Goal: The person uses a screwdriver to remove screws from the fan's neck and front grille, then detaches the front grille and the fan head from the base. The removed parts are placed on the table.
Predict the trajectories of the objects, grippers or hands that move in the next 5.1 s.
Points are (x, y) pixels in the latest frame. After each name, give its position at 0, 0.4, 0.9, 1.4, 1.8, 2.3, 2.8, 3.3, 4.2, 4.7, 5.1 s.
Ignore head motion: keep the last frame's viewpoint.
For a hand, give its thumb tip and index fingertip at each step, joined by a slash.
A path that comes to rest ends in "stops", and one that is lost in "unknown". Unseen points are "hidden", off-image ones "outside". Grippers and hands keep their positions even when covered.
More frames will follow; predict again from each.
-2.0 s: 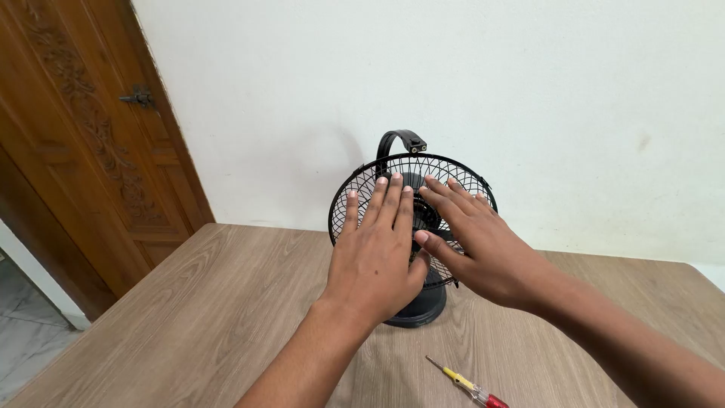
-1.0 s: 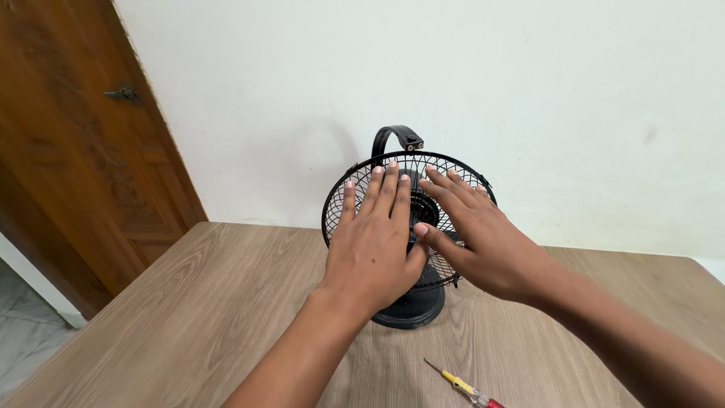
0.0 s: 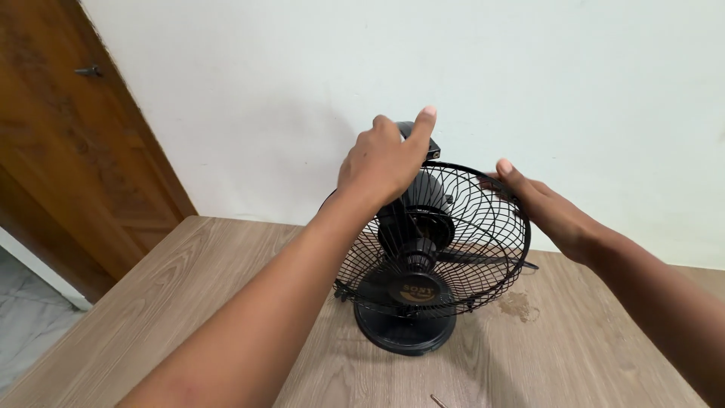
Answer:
black desk fan: (417, 244) (409, 244) (386, 264) (334, 285) (326, 281) (313, 264) (297, 256) (290, 255) (286, 261) (291, 263) (293, 266)
black knob bolt: hidden hidden hidden hidden hidden hidden (382, 309) (381, 309) (382, 328) (392, 330) (389, 331)
left hand: (430, 115)/(393, 141) (413, 129)/(391, 143) (390, 147)/(385, 164) (336, 170)/(339, 176) (319, 162)/(318, 166) (281, 142)/(284, 151) (245, 140)/(256, 155) (244, 142)/(257, 155) (253, 145)/(259, 158) (259, 145)/(269, 160) (267, 146)/(274, 161)
right hand: (497, 163)/(486, 181) (487, 175)/(453, 204) (463, 202)/(439, 229) (368, 243)/(368, 275) (425, 249)/(401, 254) (402, 302)/(397, 315) (381, 293)/(373, 310) (363, 317)/(384, 300) (380, 317)/(386, 333) (393, 317)/(395, 330) (384, 315)/(400, 318)

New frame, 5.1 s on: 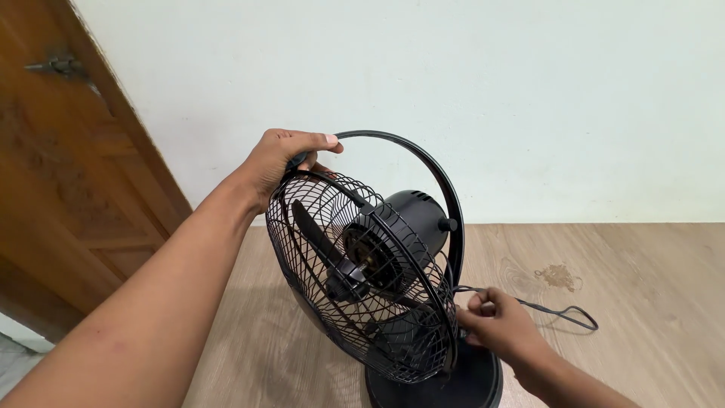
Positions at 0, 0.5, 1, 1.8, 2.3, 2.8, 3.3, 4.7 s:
black desk fan: (369, 267) (368, 266) (366, 265) (371, 269) (367, 269) (358, 266) (359, 269) (397, 278)
yellow and red screwdriver: (562, 392) (562, 392) (562, 392) (562, 392) (562, 392) (562, 392) (562, 392) (546, 396)
black knob bolt: (462, 324) (460, 322) (460, 318) (463, 329) (460, 327) (488, 294) (573, 279) (556, 277)
left hand: (333, 139)/(334, 156) (328, 138)/(329, 156) (326, 138)/(331, 153) (336, 143)/(315, 163) (324, 140)/(330, 156) (295, 145)/(306, 158) (304, 144)/(313, 158) (381, 143)/(365, 164)
right hand: (456, 309)/(469, 309) (464, 320)/(463, 315) (461, 325)/(463, 323) (469, 317)/(467, 339) (456, 323)/(464, 321) (480, 309)/(478, 282) (572, 290)/(577, 277) (547, 398)/(551, 394)

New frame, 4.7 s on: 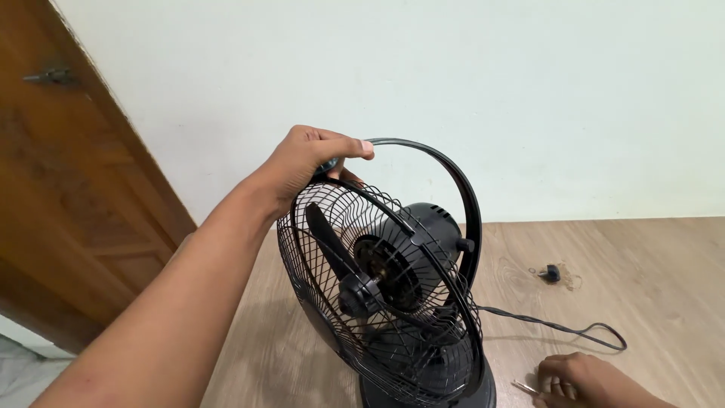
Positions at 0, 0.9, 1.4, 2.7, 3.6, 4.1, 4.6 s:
black desk fan: (387, 281) (431, 292) (449, 272) (453, 257) (460, 259) stops
yellow and red screwdriver: (539, 396) (547, 297) (519, 246) (530, 248) (552, 235) (547, 232) (571, 212)
small metal screw: hidden hidden hidden (479, 160) (498, 161) stops
left hand: (369, 146)/(354, 167) (436, 154)/(423, 167) (448, 145)/(444, 167) (459, 121)/(432, 193) (480, 125)/(467, 170) (500, 142)/(460, 190) (502, 139)/(462, 188)
right hand: (542, 396)/(547, 392) (521, 297)/(540, 284) (497, 240)/(493, 225) (507, 216)/(505, 204) (526, 196)/(517, 204) (520, 194)/(496, 212) (553, 182)/(538, 190)

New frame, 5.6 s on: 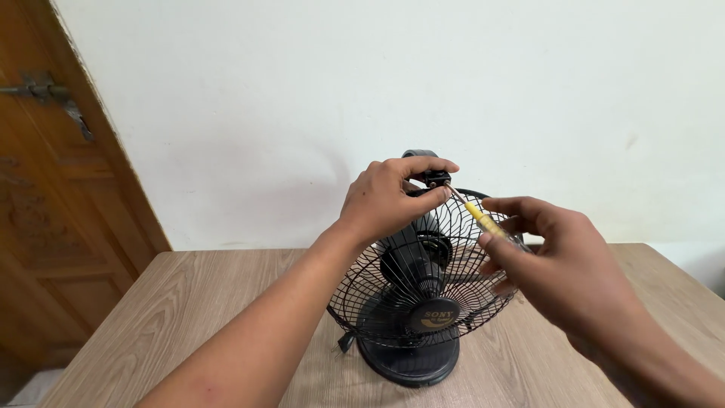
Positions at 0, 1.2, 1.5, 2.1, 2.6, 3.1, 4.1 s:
yellow and red screwdriver: (502, 236) (527, 204) (492, 192) (488, 194) (486, 194) (487, 194) (480, 195)
left hand: (453, 195)/(455, 175) (438, 202)/(455, 180) (425, 185)/(451, 176) (421, 185)/(450, 175) stops
right hand: (485, 237)/(485, 214) (478, 217)/(494, 212) (444, 189)/(458, 200) (440, 194)/(461, 191) (438, 192)/(457, 192) (446, 189)/(461, 195) (440, 192)/(456, 198)

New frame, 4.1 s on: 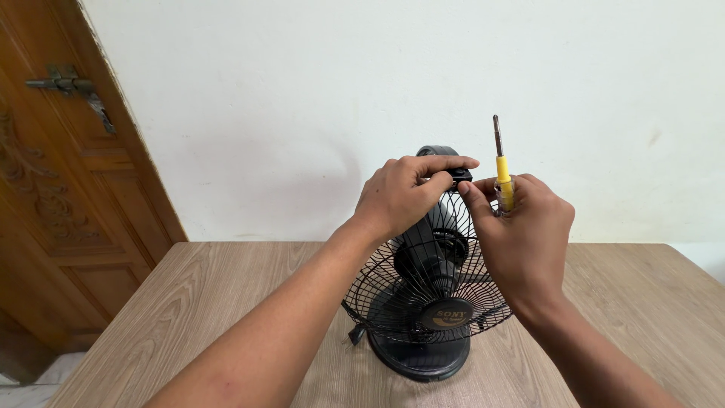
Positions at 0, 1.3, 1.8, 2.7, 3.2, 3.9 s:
black desk fan: (433, 267) (435, 264) (434, 269) (456, 268) (452, 267) (449, 266)
yellow and red screwdriver: (505, 192) (564, 324) (539, 310) (509, 241) (521, 253) (491, 218)
small metal screw: (462, 185) (531, 322) (511, 312) hidden hidden hidden
left hand: (441, 181)/(468, 171) (427, 190)/(456, 176) (431, 190)/(455, 179) (453, 187)/(494, 174) (452, 185)/(490, 174) (448, 177)/(477, 170)
right hand: (463, 188)/(479, 195) (537, 325)/(544, 328) (517, 312)/(526, 314) (514, 247)/(502, 230) (519, 231)/(492, 237) (495, 233)/(507, 239)

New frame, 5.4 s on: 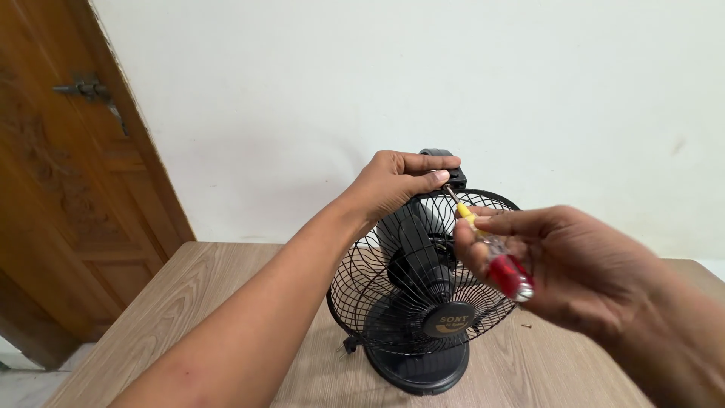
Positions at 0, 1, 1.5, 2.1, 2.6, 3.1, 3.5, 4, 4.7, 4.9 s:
yellow and red screwdriver: (487, 241) (496, 243) (507, 238) (483, 243) (497, 255) (517, 234) (501, 247) (488, 226) (487, 210) (489, 210)
right hand: (477, 216)/(464, 217) (481, 211)/(463, 220) (495, 210)/(482, 221) (471, 234)/(474, 224) (478, 224)/(469, 214) (489, 208)/(464, 206) (489, 216)/(472, 206) (484, 240)/(479, 208) (449, 194)/(465, 201) (451, 198)/(465, 201)

